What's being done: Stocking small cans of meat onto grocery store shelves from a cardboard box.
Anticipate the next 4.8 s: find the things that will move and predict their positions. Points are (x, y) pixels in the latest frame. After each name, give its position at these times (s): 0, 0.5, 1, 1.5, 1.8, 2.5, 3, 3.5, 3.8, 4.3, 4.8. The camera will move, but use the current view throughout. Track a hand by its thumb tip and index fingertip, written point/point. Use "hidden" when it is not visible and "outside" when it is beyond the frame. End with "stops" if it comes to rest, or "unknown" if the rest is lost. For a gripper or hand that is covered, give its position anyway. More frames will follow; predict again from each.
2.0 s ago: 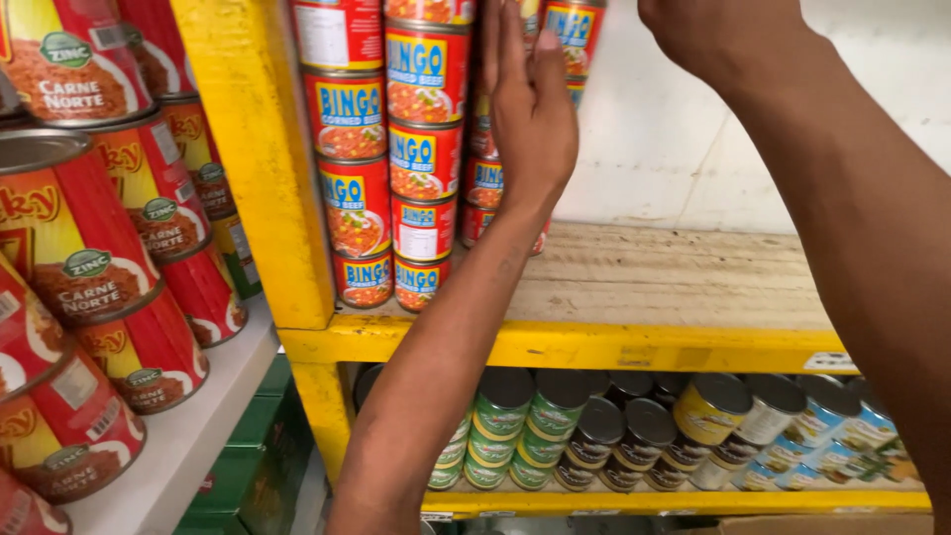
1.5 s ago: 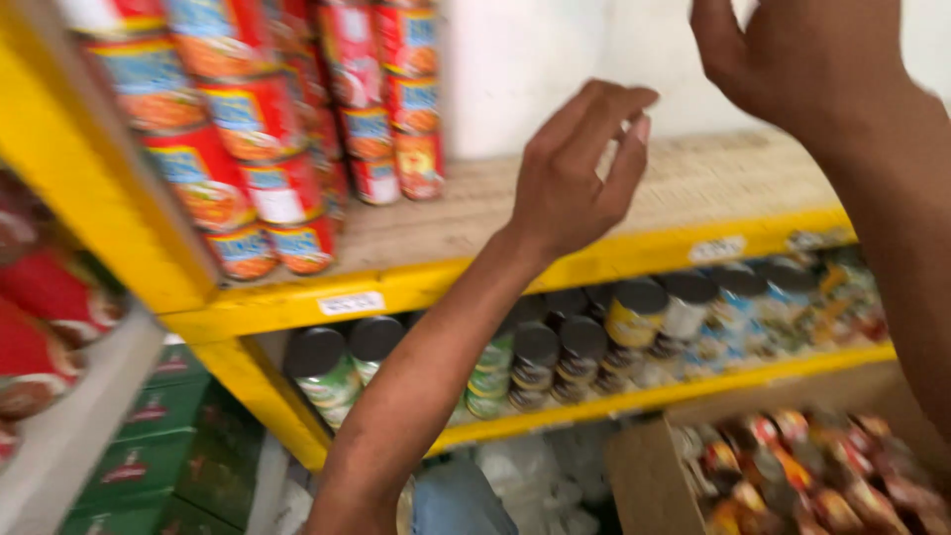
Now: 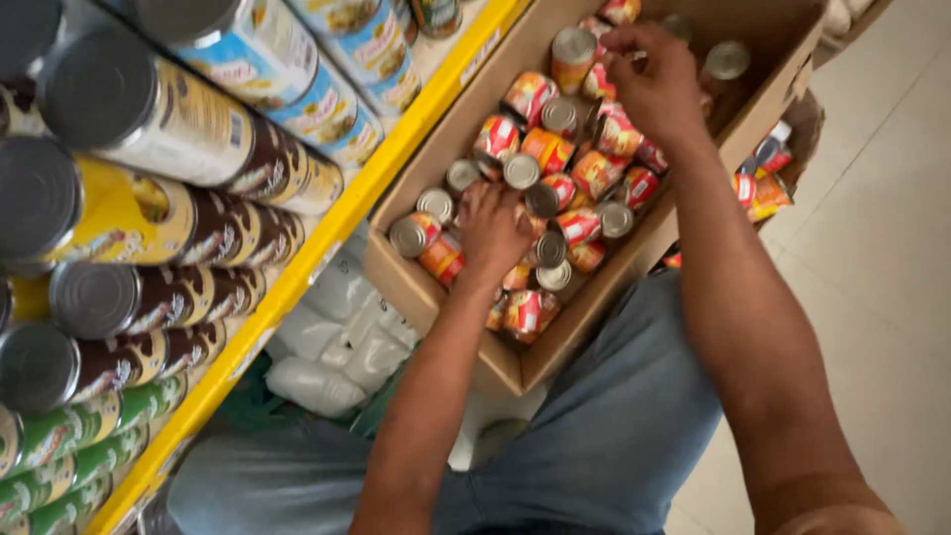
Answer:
open cardboard box of cans: (594, 178) (575, 185) (576, 183) (590, 170) (599, 170) (473, 310) stops
small red Bingo corned beef can: (464, 177) (464, 177) (464, 177) (464, 177) (464, 177) (464, 177) (475, 187) (472, 177) (495, 154) (494, 200) hidden
small red meat can: (415, 233) (415, 233) (415, 233) (419, 238) (421, 241) (425, 245) hidden hidden hidden (383, 341) hidden
left hand: (522, 214)/(511, 183) (526, 229)/(522, 217) (466, 180)/(477, 171) (414, 175)/(420, 163) (435, 160)/(439, 151) (468, 221)/(460, 202) (458, 233)/(451, 218) (458, 229)/(450, 216) (476, 224)/(456, 198) (461, 288)/(395, 233) unknown
right hand: (606, 58)/(605, 43) (625, 196)/(625, 186) (607, 242)/(604, 231) (594, 247)/(582, 235) (592, 231)/(577, 222) (644, 209)/(634, 200) (496, 193)/(485, 168) (481, 190)/(477, 150) (527, 142)/(510, 120) (544, 199)/(505, 172) unknown

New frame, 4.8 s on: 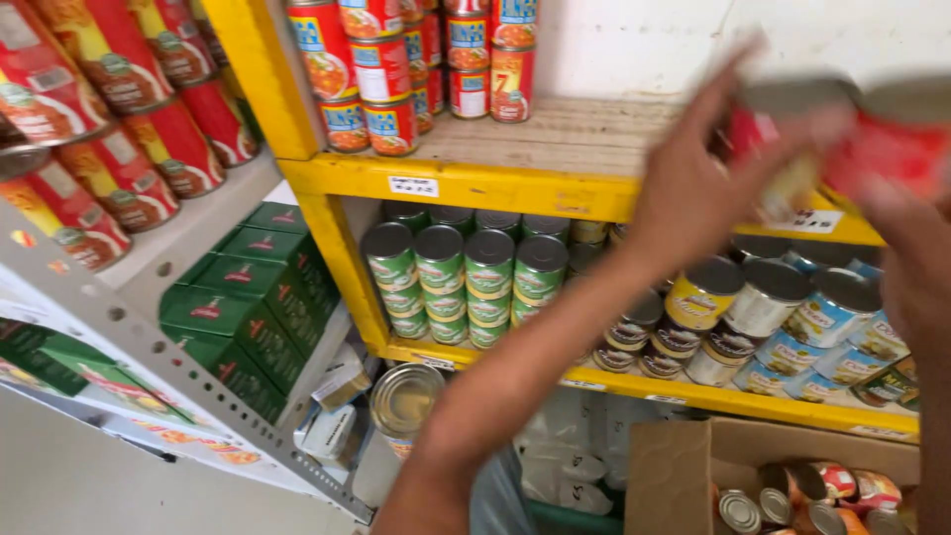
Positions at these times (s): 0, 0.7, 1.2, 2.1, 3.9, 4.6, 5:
small red Bingo corned beef can: (899, 141) (481, 18) (471, 40) (446, 22) hidden hidden hidden
small red meat can: (788, 137) (473, 79) hidden hidden hidden hidden hidden
left hand: (817, 142)/(750, 62) (499, 52)/(451, 19) (486, 64)/(449, 37) (475, 64)/(412, 29) (642, 246)/(649, 219) (793, 432)/(801, 415) (762, 427)/(755, 424)
right hand: (827, 163)/(841, 126) (453, 24)/outside (456, 51)/(467, 52) (478, 112)/(490, 100) unknown

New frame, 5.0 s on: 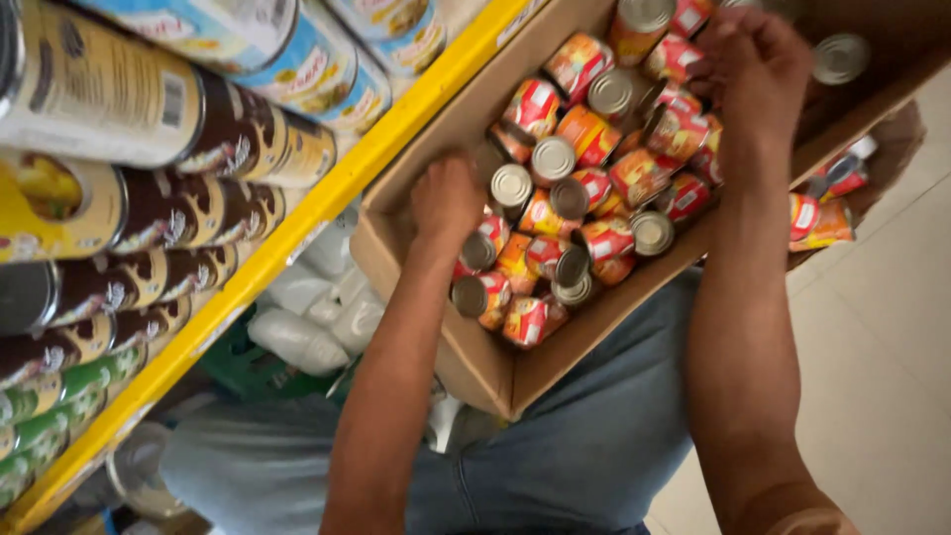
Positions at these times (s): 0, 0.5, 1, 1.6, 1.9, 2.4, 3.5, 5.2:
small silver-topped meat can: hidden hidden hidden (487, 179) (507, 176) (526, 183) outside hidden
left hand: (474, 165)/(470, 160) (499, 205)/(482, 196) (498, 191)/(471, 182) (464, 139)/(515, 155) (480, 147)/(514, 130) (545, 200)/(524, 120) outside unknown
right hand: (732, 26)/(725, 23) (716, 27)/(710, 18) (617, 43)/(607, 27) (608, 62)/(602, 37) (578, 101)/(580, 77) (596, 86)/(613, 1) unknown

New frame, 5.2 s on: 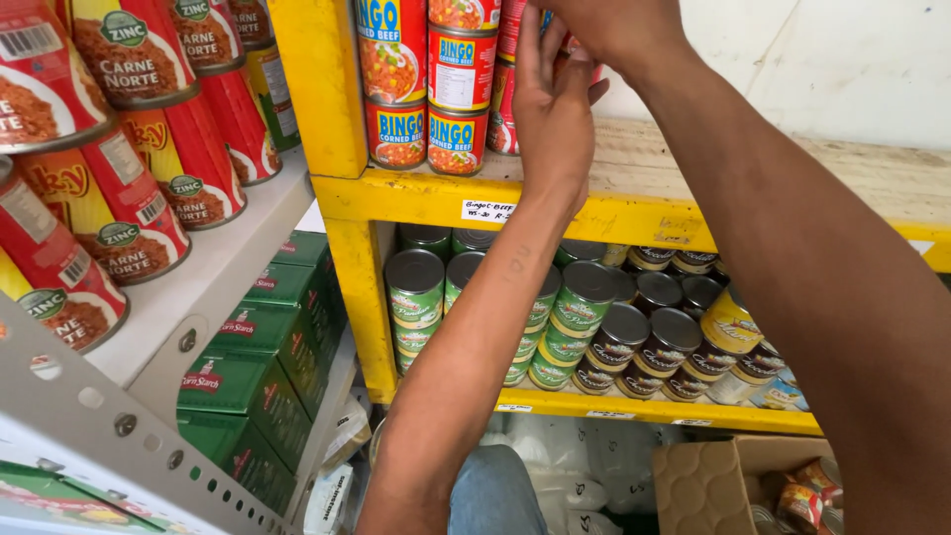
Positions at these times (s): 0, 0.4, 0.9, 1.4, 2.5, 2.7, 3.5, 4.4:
small red and orange meat can: hidden hidden hidden hidden outside outside (871, 522) (914, 531)
left hand: (580, 51)/(528, 6) (572, 60)/(528, 18) (734, 153)/(745, 122) outside outside outside (880, 507)/(860, 503) outside/(926, 514)
right hand: outside/(553, 13) (539, 3)/(550, 18) (766, 116)/(773, 115) outside outside outside outside outside

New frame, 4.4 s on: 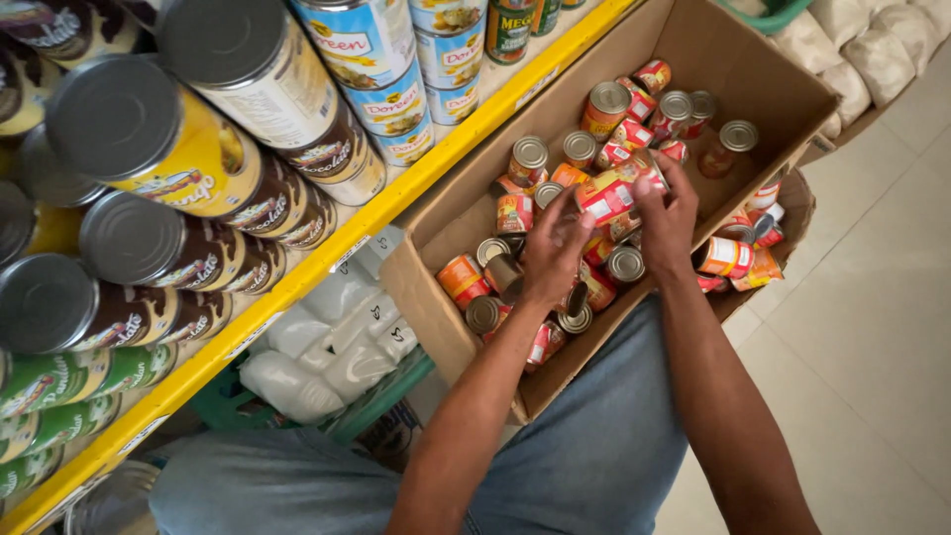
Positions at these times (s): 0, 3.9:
left hand: (587, 217)/(580, 185) (572, 199)/(559, 117)
right hand: (641, 179)/(641, 158) (580, 41)/(606, 46)

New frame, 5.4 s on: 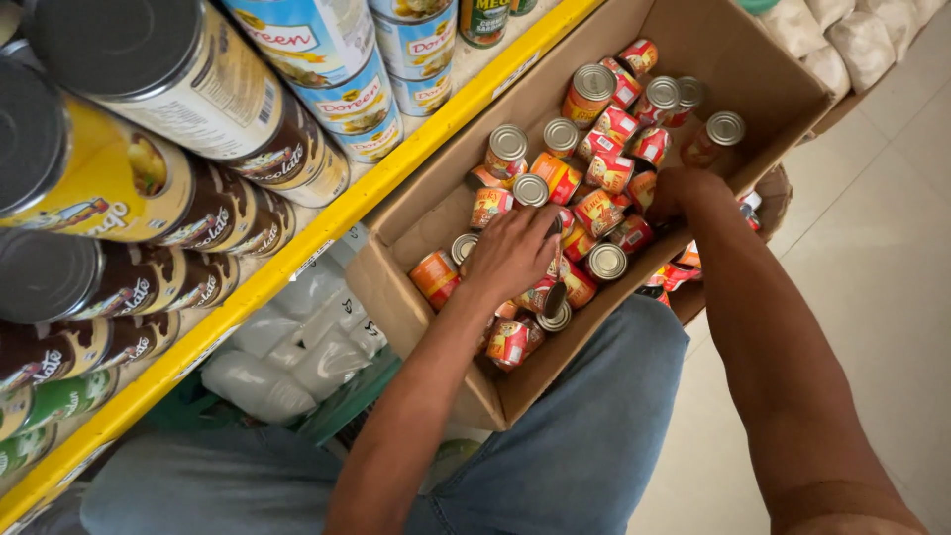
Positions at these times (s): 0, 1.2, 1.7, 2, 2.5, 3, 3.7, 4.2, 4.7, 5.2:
Lucky 7 carne norte can: (645, 190) (575, 175) (562, 179) (578, 190) (481, 194) hidden hidden hidden hidden hidden
left hand: (557, 237)/(556, 205) (566, 206)/(534, 151) (559, 204)/(549, 168) (571, 226)/(556, 169) (469, 266)/(432, 164) unknown
right hand: (644, 203)/(660, 199) (590, 184)/(595, 166) (593, 194)/(596, 153) (591, 208)/(584, 175) (498, 234)/(507, 162) unknown

